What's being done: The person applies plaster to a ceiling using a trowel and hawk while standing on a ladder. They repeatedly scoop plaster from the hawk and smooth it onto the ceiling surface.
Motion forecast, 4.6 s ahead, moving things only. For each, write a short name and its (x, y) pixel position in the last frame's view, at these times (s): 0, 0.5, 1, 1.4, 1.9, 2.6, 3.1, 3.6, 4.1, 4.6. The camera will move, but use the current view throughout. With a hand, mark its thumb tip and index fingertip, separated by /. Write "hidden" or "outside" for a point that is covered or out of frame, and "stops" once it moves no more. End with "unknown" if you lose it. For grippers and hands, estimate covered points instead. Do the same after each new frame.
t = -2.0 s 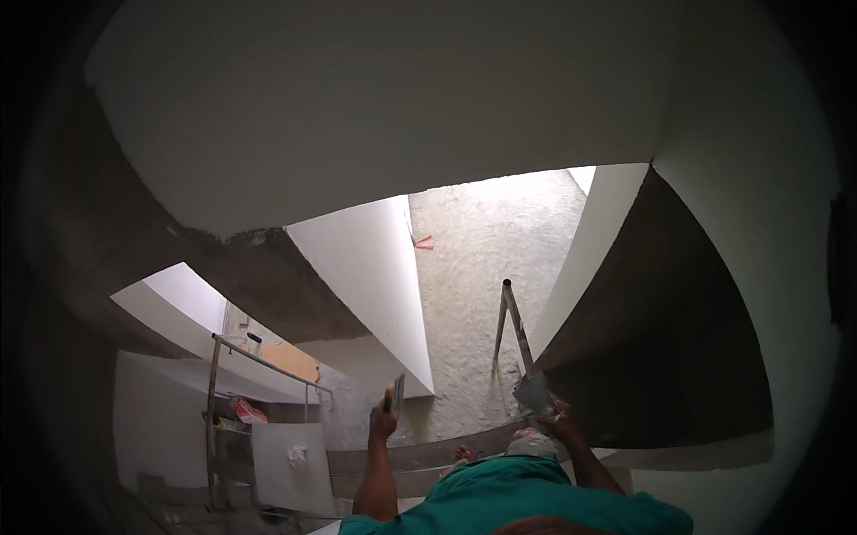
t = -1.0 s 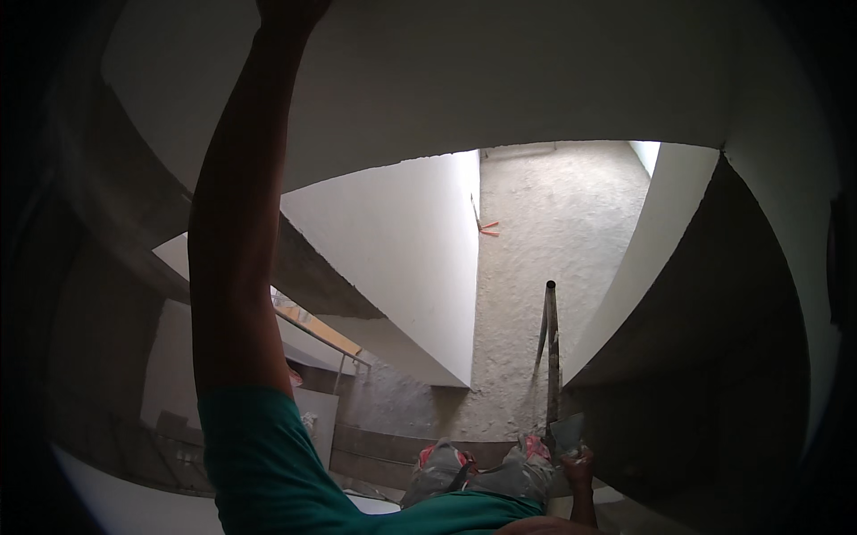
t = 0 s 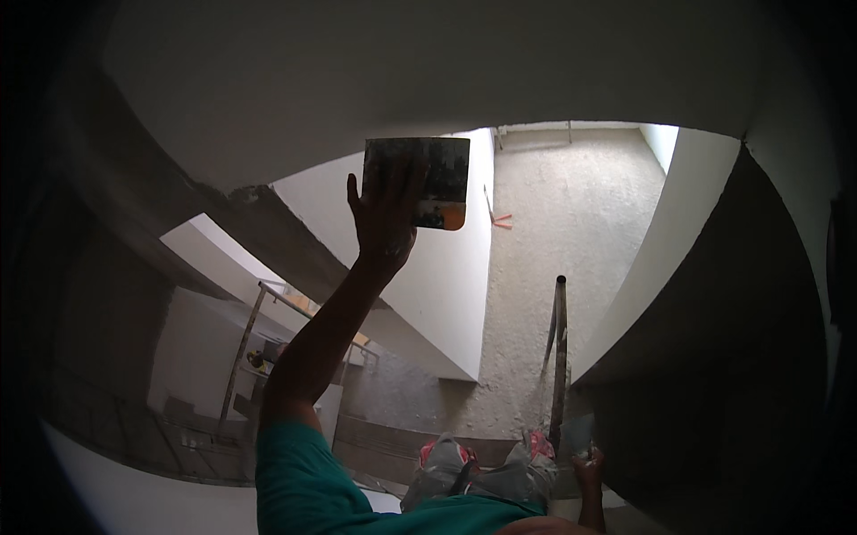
wide plastering blade with orange and black grip: (416, 182) (420, 117) (426, 44) (421, 161) (415, 149) (407, 132) (429, 335) outside outside (421, 138)
triangular steel putty knife: (580, 436) (575, 434) (578, 436) (588, 433) (577, 428) (586, 437) (589, 416) (590, 420) (598, 419) (605, 417)
left hand: (405, 207)/(421, 160) outside (415, 70)/(436, 15) (409, 193)/(429, 140) unknown
right hand: (573, 459)/(582, 448) (569, 458)/(578, 451) (572, 458)/(583, 448) (579, 461)/(587, 451) (572, 454)/(580, 446) (580, 463)/(590, 456) (580, 444)/(593, 428) (582, 447)/(594, 434) (590, 447)/(600, 438) (597, 445)/(608, 435)

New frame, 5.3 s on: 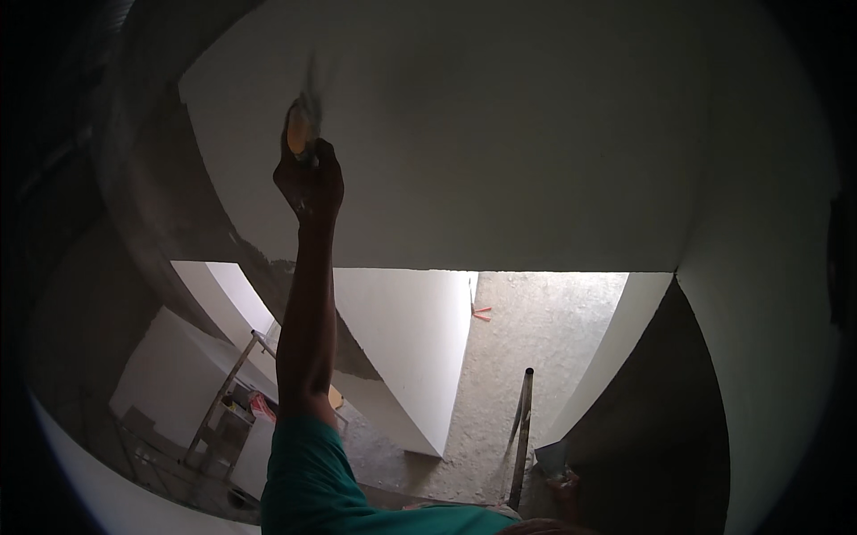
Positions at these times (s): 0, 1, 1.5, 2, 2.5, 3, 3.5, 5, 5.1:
wide plastering blade with orange and black grip: (307, 118) (323, 502) (351, 481) (346, 514) outside (285, 514) (311, 491) (283, 475) (284, 475)
triangular steel putty knife: (552, 461) (473, 449) (446, 441) (465, 449) (469, 481) (406, 499) (357, 485) (381, 445) (381, 445)
left hand: (323, 141)/(308, 128) (343, 488)/(340, 489) (363, 461)/(362, 460) (342, 523)/(339, 522) outside (284, 515)/(286, 522) (308, 500)/(309, 496) (283, 481)/(285, 474) (284, 481)/(285, 475)
right hand: (543, 487)/(555, 474) (470, 474)/(490, 462) (441, 463)/(456, 455) (463, 468)/(473, 464) (469, 498)/(474, 498) (407, 512)/(416, 509) (352, 499)/(362, 499) (381, 455)/(384, 452) (381, 455)/(384, 452)

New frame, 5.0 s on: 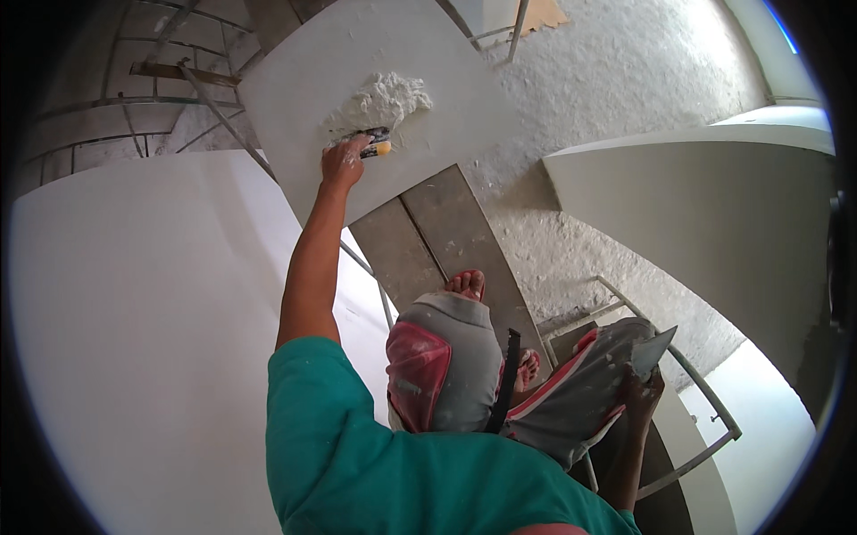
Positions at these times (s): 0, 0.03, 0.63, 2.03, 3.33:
wide plastering blade with orange and black grip: (364, 140) (365, 140) (364, 155) (384, 176) (384, 175)
triangular steel putty knife: (651, 353) (650, 348) (651, 336) (648, 323) (647, 325)
left hand: (352, 157)/(368, 140) (354, 157)/(369, 141) (347, 161)/(355, 149) (388, 188)/(386, 166) (387, 188)/(383, 165)
right hand: (633, 377)/(637, 366) (633, 372)/(636, 361) (630, 350)/(634, 346) (628, 337)/(634, 332) (630, 340)/(635, 331)

